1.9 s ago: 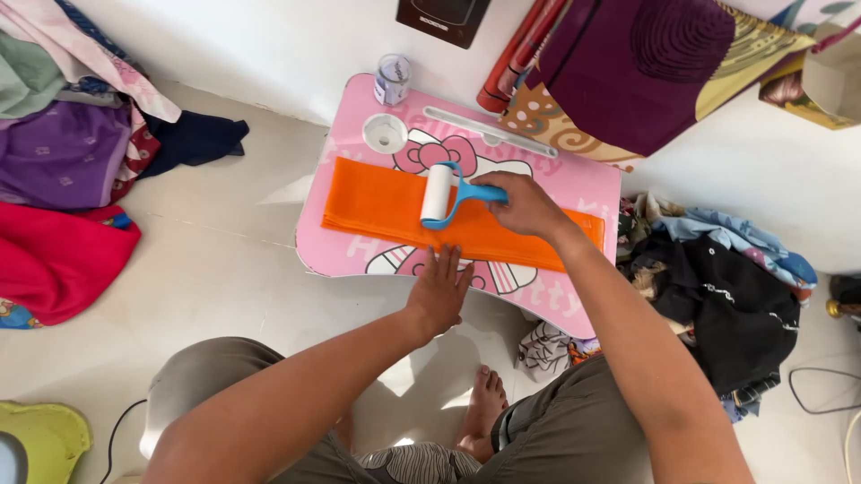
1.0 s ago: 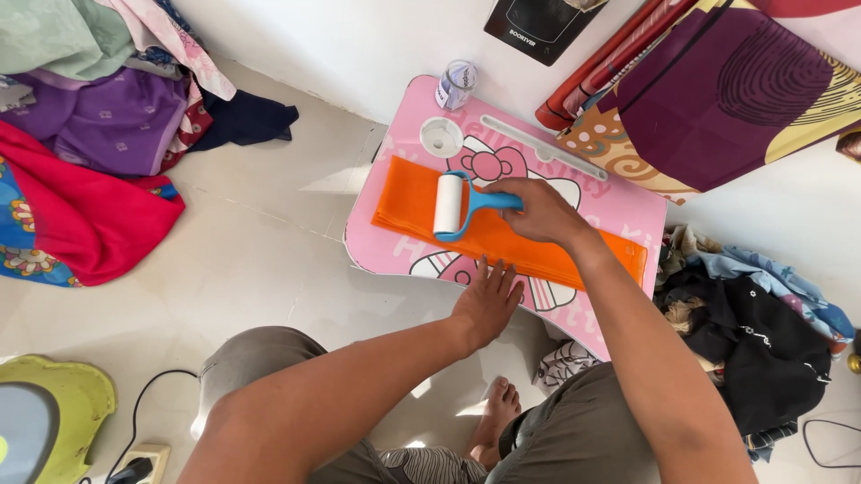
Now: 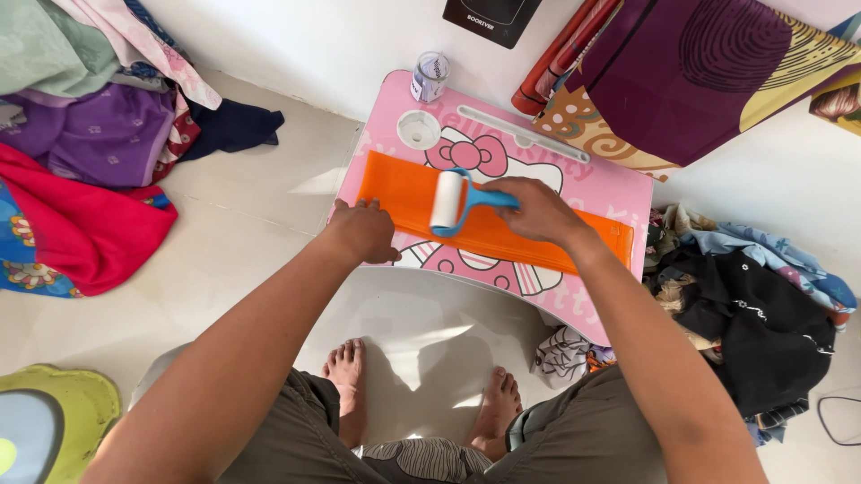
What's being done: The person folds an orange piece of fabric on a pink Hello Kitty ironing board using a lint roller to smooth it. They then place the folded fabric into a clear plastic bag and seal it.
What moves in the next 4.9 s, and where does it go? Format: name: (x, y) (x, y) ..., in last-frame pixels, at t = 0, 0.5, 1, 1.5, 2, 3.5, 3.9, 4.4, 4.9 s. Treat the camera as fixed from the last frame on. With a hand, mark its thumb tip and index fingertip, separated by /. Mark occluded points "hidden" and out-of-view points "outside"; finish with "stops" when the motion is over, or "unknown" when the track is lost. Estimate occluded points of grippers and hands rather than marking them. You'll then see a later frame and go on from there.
blue-handled lint roller: (467, 199) (413, 185) (532, 208) (648, 246) (528, 208) (383, 172) (426, 178) (387, 176) (473, 203)
left hand: (397, 253)/(382, 218) (374, 206)/(373, 198) (397, 232)/(384, 221) (391, 225)/(380, 214) (384, 223)/(371, 208) (449, 338)/(459, 329) (444, 337)/(456, 331) (452, 326)/(445, 318) (390, 252)/(391, 254)
right hand: (505, 210)/(485, 193) (449, 195)/(427, 175) (570, 222)/(552, 203) (690, 256)/(671, 233) (568, 219)/(546, 200) (423, 180)/(398, 165) (471, 186)/(442, 173) (428, 191)/(403, 170) (517, 214)/(490, 197)

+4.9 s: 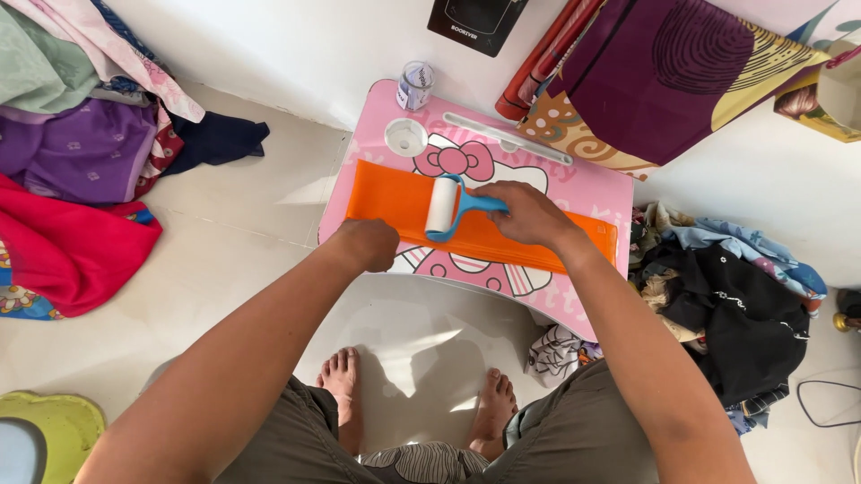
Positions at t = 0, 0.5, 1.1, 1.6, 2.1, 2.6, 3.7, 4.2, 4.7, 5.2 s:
blue-handled lint roller: (459, 204) (455, 209) (406, 193) (420, 185) (559, 217) (615, 241) (635, 260) (520, 217) (403, 191) (378, 182)
left hand: (378, 256)/(379, 258) (382, 243)/(377, 243) (346, 182)/(334, 174) (371, 189)/(369, 157) (370, 221)/(367, 216) (361, 220)/(359, 216) (356, 226)/(355, 204) (465, 333)/(460, 299) (451, 328)/(463, 299) (441, 318)/(457, 302)
right hand: (501, 213)/(475, 198) (493, 214)/(468, 201) (442, 199)/(417, 185) (457, 192)/(436, 176) (597, 223)/(576, 211) (651, 250)/(632, 235) (672, 270)/(650, 253) (558, 228)/(534, 212) (438, 194)/(414, 186) (415, 184)/(393, 181)

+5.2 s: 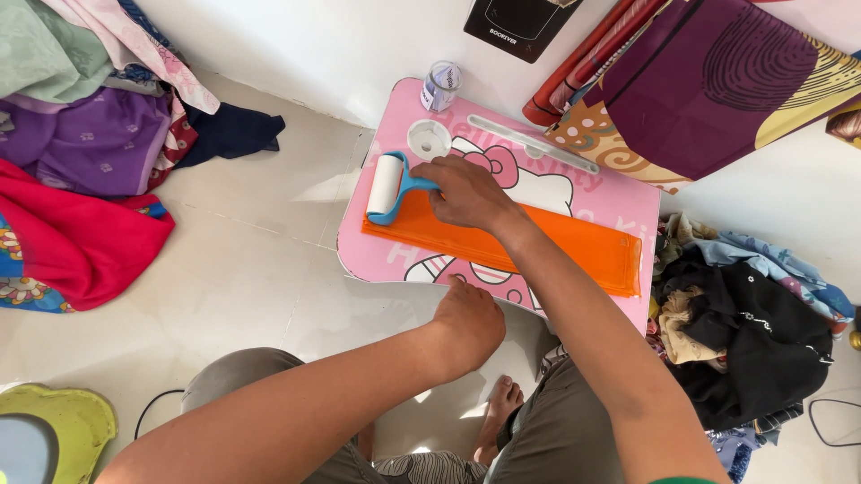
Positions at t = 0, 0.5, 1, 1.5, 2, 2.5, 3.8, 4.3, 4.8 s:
blue-handled lint roller: (401, 186) (398, 185) (395, 186) (420, 167) (452, 194) (593, 237) outside outside outside
left hand: (462, 331)/(478, 313) (459, 326)/(457, 308) (452, 319)/(447, 302) (422, 280)/(416, 271) (374, 214)/(376, 213) (374, 220)/(364, 210) (435, 261)/(438, 219) (457, 299)/(464, 252) (414, 302)/(407, 219)
right hand: (440, 190)/(417, 185) (436, 190)/(413, 184) (434, 193)/(411, 186) (460, 179)/(434, 156) (490, 197)/(464, 185) (631, 247)/(611, 235) outside outside (633, 288)/(645, 251)

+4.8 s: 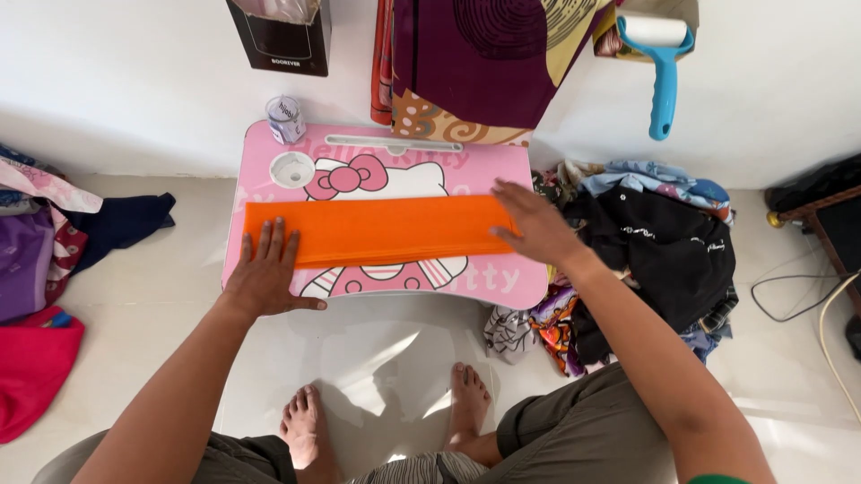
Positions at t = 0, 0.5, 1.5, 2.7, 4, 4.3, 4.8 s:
orange fabric: (382, 229) (391, 262) (390, 238) (387, 227) (422, 218) (408, 214) (410, 200)
left hand: (321, 306)/(293, 234) (267, 311)/(285, 279) (246, 221)/(247, 209) (258, 220)/(240, 206) (424, 281)/(426, 259) (426, 259)/(412, 252) (424, 234)/(398, 252)
right hand: (494, 227)/(492, 192) (491, 297)/(487, 264) (511, 206)/(513, 200) (401, 195)/(397, 181) (347, 180)/(347, 141) (340, 175)/(345, 131) (461, 185)/(475, 153)

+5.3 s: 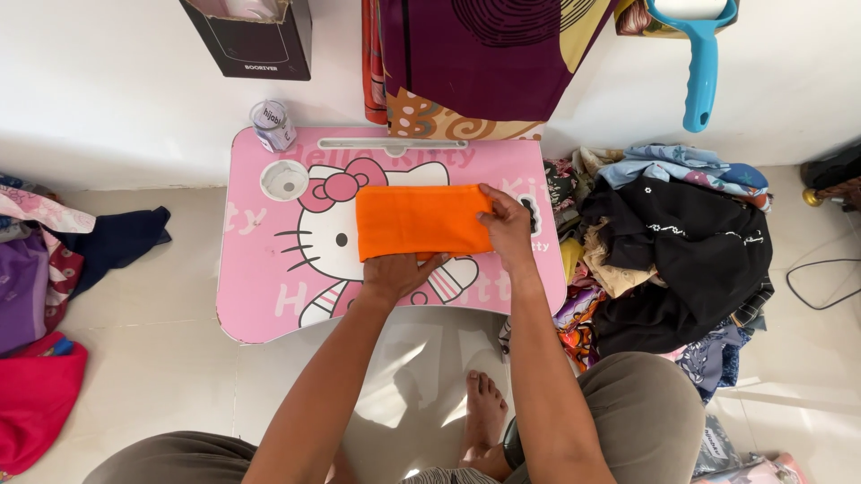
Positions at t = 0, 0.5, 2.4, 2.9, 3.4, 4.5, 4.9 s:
left hand: (444, 255)/(412, 258) (442, 256)/(411, 261) outside (448, 396)/(444, 375) (383, 294)/(380, 259) (390, 275)/(385, 250) (399, 276)/(381, 244)
right hand: (479, 217)/(482, 185) (492, 216)/(498, 191) (488, 209)/(491, 191) (488, 207)/(489, 186) (491, 206)/(494, 183) (456, 241)/(454, 216) (494, 202)/(503, 191)

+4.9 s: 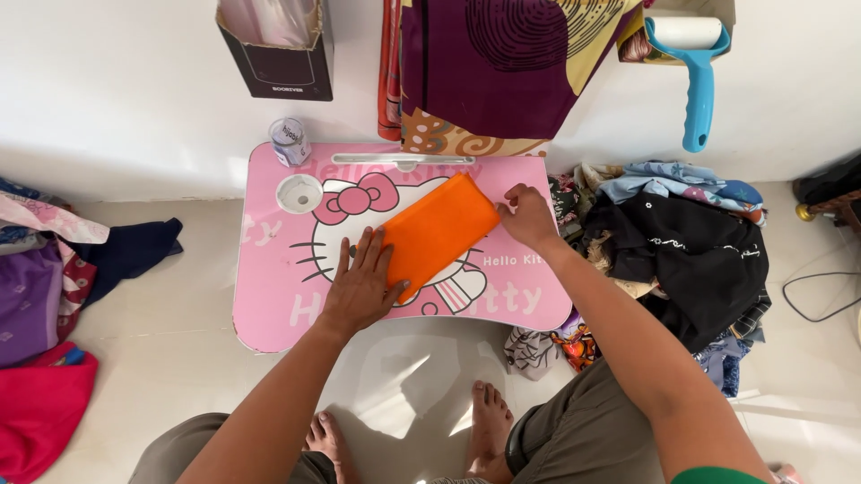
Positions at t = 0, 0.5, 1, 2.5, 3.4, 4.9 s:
orange fabric: (435, 234) (426, 232) (425, 232) (426, 232) (409, 225) (424, 233)
left hand: (407, 279)/(389, 249) (409, 279)/(394, 250) (408, 278)/(392, 249) (408, 279)/(389, 245) (416, 290)/(377, 261) (421, 324)/(425, 284)
right hand: (497, 209)/(505, 198) (487, 215)/(497, 212) (476, 210)/(483, 202) (464, 209)/(462, 180) (422, 251)/(429, 222) (493, 251)/(488, 225)

